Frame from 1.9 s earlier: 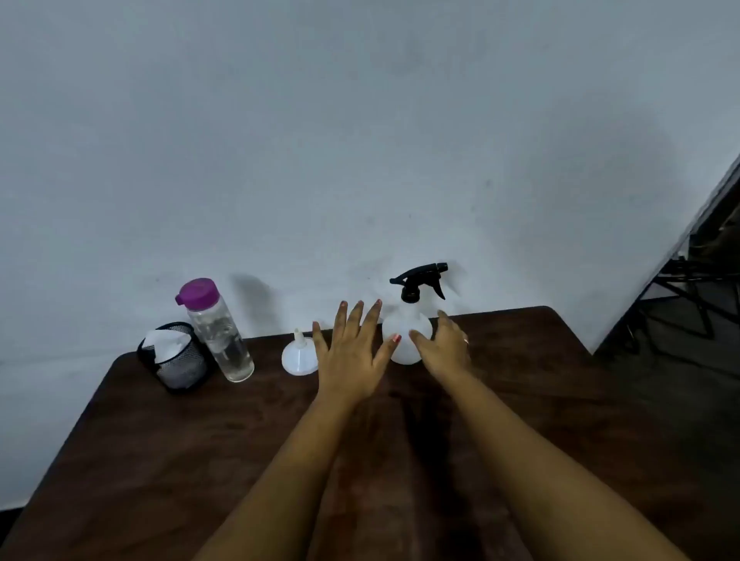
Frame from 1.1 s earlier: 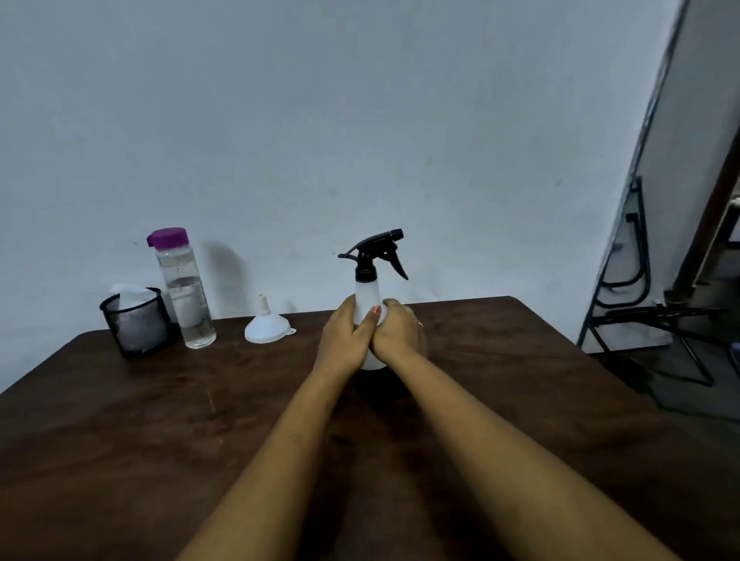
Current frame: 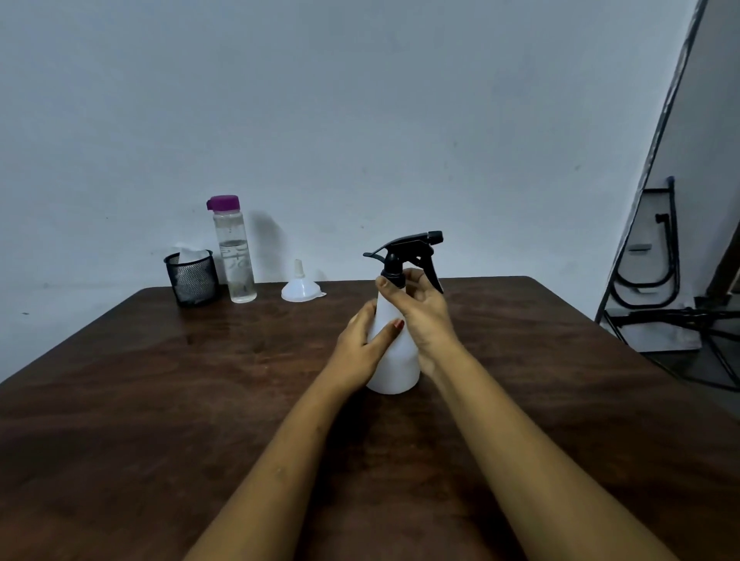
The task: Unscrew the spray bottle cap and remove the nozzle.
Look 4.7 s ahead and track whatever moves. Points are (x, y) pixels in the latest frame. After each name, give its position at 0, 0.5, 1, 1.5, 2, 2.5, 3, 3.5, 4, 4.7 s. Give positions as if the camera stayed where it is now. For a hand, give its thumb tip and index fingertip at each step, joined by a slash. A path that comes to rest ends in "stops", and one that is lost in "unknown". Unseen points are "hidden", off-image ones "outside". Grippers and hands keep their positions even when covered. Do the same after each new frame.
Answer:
black spray nozzle with tube: (406, 251) (398, 250) (388, 248) (379, 252) (396, 254) (401, 249) (406, 250) (429, 155) (451, 65) (484, 283)
left hand: (399, 317)/(399, 295) (401, 316)/(400, 298) (398, 318)/(399, 296) (396, 316)/(399, 296) (398, 317)/(399, 299) (400, 316)/(401, 297) (398, 316)/(395, 300) (400, 307)/(380, 292) (400, 311)/(375, 305) (395, 315)/(374, 300)
right hand: (376, 283)/(389, 279) (393, 276)/(382, 270) (391, 274)/(389, 272) (395, 272)/(385, 266) (394, 273)/(394, 262) (386, 277)/(385, 269) (389, 249)/(410, 223) (413, 158)/(428, 135) (430, 85)/(448, 45) (496, 286)/(479, 279)

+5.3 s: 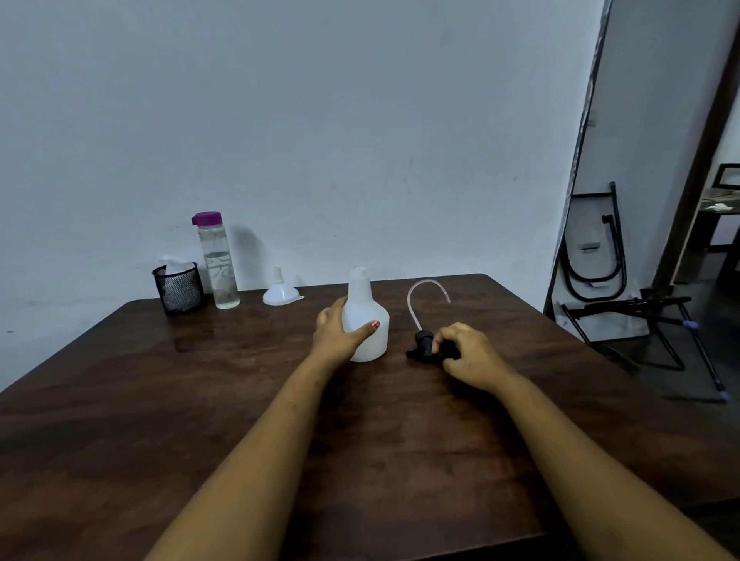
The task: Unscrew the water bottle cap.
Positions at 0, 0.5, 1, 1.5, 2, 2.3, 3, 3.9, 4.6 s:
clear water bottle: (219, 266) (219, 266) (219, 266) (219, 266) (213, 278) (201, 307) (214, 330) stops
purple bottle cap: (207, 219) (207, 219) (207, 219) (207, 219) (196, 228) (187, 235) (196, 254) (178, 257) (170, 261)
left hand: (375, 319)/(345, 296) (335, 301)/(306, 285) (186, 296)/(179, 289) (205, 290)/(197, 279) (207, 293)/(189, 271) (226, 311)/(200, 286) (238, 341)/(217, 303) (237, 344)/(224, 311) (235, 346)/(222, 314)
right hand: (450, 363)/(434, 353) (390, 321)/(376, 325) (255, 297)/(246, 297) (218, 277)/(245, 253) (201, 279)/(216, 259) (179, 306)/(203, 285) (165, 266)/(210, 258) (170, 292)/(170, 283) (99, 233)/(145, 266)

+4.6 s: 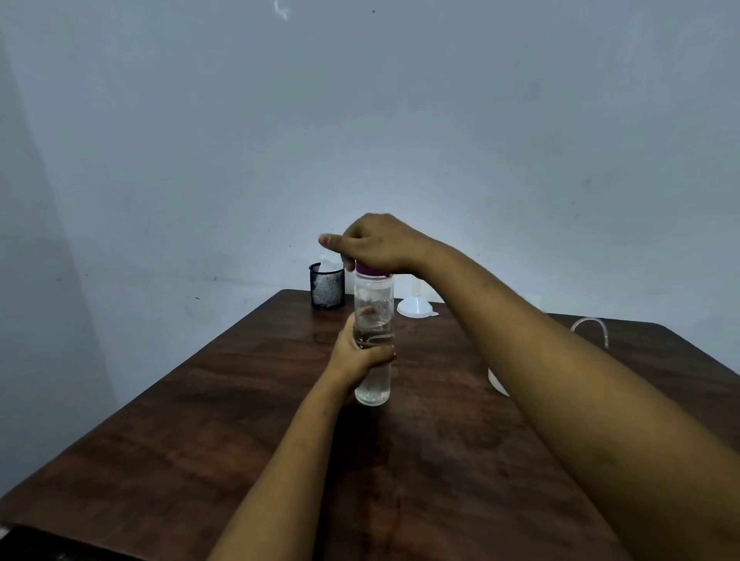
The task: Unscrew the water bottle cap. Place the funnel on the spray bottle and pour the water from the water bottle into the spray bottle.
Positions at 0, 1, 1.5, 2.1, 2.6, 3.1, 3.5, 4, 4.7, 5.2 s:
clear water bottle: (373, 338) (374, 337) (373, 332) (346, 315) (347, 312) (343, 308) (345, 307) (361, 316) (413, 324) (432, 323)
purple bottle cap: (371, 266) (373, 265) (386, 221) (388, 340) (396, 355) stops
white plastic funnel: (416, 304) (416, 304) (416, 304) (416, 304) (416, 304) (415, 299) (402, 286) (480, 216) (553, 271) (541, 277)
left hand: (398, 356)/(384, 321) (396, 357)/(380, 317) (396, 351)/(369, 307) (376, 327)/(334, 296) (370, 326)/(335, 304) (360, 322)/(332, 299) (361, 321)/(333, 297) (379, 331)/(352, 305) (428, 343)/(402, 313) (460, 346)/(425, 311)
right hand: (319, 233)/(347, 268) (340, 246)/(383, 250) (378, 227)/(363, 206) (387, 352)/(396, 342) (401, 308)/(403, 302) (397, 305)/(407, 284) (414, 287)/(408, 265) (466, 233)/(467, 238) (528, 295)/(538, 281) (522, 304)/(560, 268)

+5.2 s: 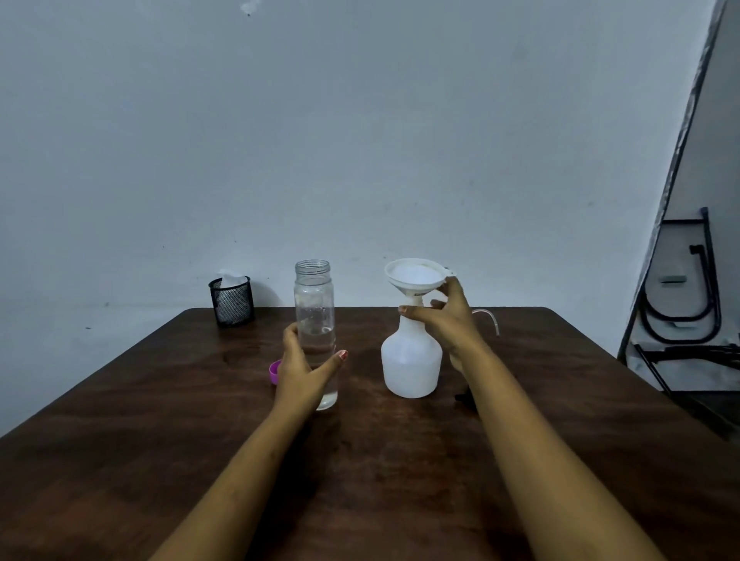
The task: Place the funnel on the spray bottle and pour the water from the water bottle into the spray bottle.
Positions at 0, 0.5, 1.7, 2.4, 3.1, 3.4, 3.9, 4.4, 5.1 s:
white plastic spray bottle: (412, 354) (412, 354) (383, 359) stops
clear water bottle: (316, 334) (371, 323) (471, 264) (466, 262) (468, 260) (471, 258) stops
white plastic funnel: (416, 279) (379, 283) stops
left hand: (345, 354)/(311, 322) (398, 348)/(360, 304) (393, 325)/(384, 308) (390, 329)/(372, 307) stops
right hand: (399, 307)/(437, 268) (346, 295)/(377, 263) (452, 261)/(444, 225) (447, 264)/(426, 221) (447, 263)/(418, 227) (448, 261)/(417, 227) (447, 257)/(416, 226) (445, 256)/(415, 225) (442, 256)/(410, 227)

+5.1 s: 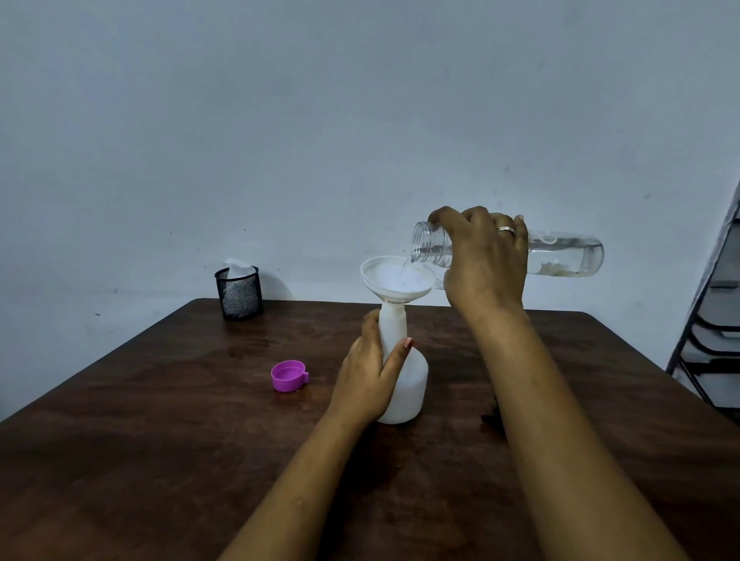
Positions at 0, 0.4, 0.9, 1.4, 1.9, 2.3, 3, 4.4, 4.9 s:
clear water bottle: (508, 250) (508, 247) (511, 246) (512, 246) (513, 245) (514, 244) (514, 243) (515, 241) (518, 238)

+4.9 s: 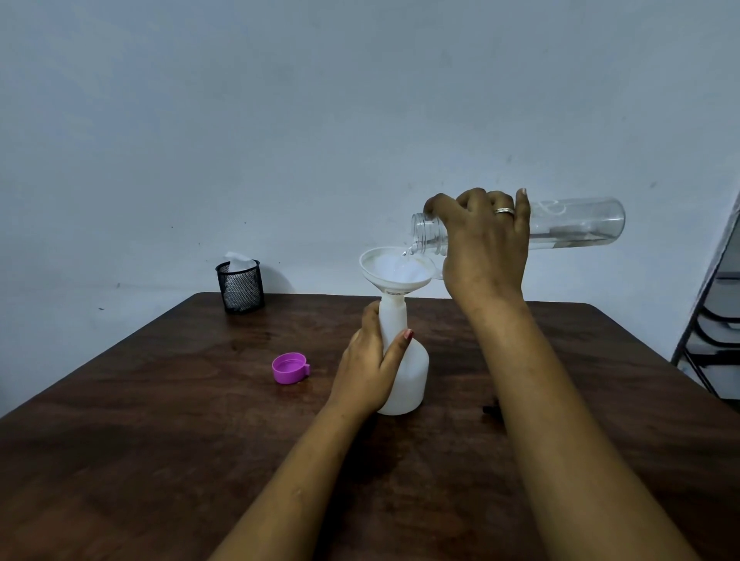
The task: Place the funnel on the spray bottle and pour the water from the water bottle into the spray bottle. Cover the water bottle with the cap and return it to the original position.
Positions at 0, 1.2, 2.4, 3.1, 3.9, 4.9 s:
white plastic spray bottle: (399, 362) (398, 362) (398, 362) (398, 362) (372, 370) (372, 370)
clear water bottle: (518, 227) (520, 217) (514, 193) (518, 235) (243, 296) (213, 328)
purple bottle cap: (290, 368) (290, 368) (290, 368) (290, 368) (290, 368) (273, 290)
left hand: (407, 326)/(388, 297) (406, 325)/(387, 297) (406, 326)/(390, 299) (407, 327)/(389, 300) (277, 315)/(260, 240) (239, 329)/(215, 301)
right hand: (471, 230)/(436, 200) (465, 232)/(432, 206) (438, 235)/(419, 224) (477, 248)/(448, 191) (214, 245)/(249, 213) (274, 308)/(256, 265)

